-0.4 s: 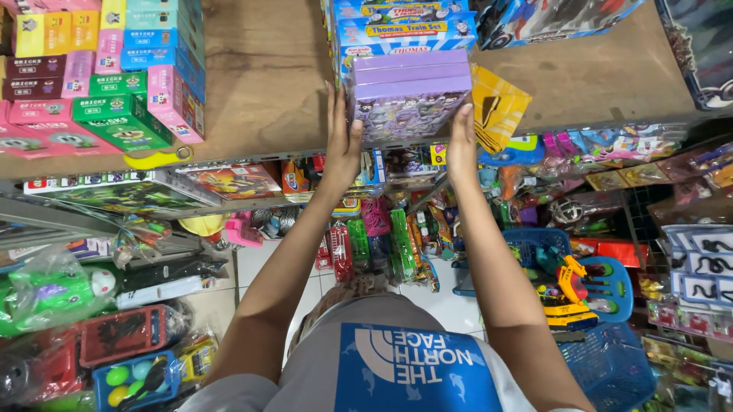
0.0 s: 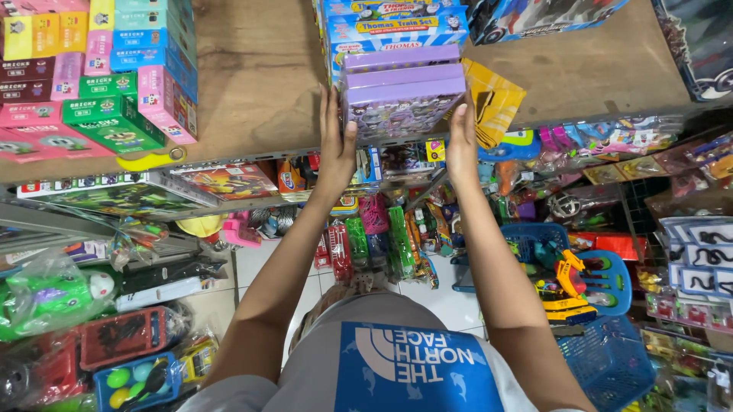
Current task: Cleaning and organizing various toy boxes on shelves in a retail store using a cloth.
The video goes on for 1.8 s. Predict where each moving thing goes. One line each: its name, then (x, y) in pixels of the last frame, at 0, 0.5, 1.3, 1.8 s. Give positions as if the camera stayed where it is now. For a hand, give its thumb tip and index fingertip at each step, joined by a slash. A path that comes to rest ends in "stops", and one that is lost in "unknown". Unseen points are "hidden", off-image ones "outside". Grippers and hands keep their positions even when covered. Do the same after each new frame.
left hand: (351, 119)/(333, 84) (352, 104)/(336, 69) (351, 104)/(333, 69) (349, 113)/(325, 80)
right hand: (464, 102)/(469, 89) (442, 99)/(451, 89) (449, 99)/(453, 90) (449, 102)/(457, 88)

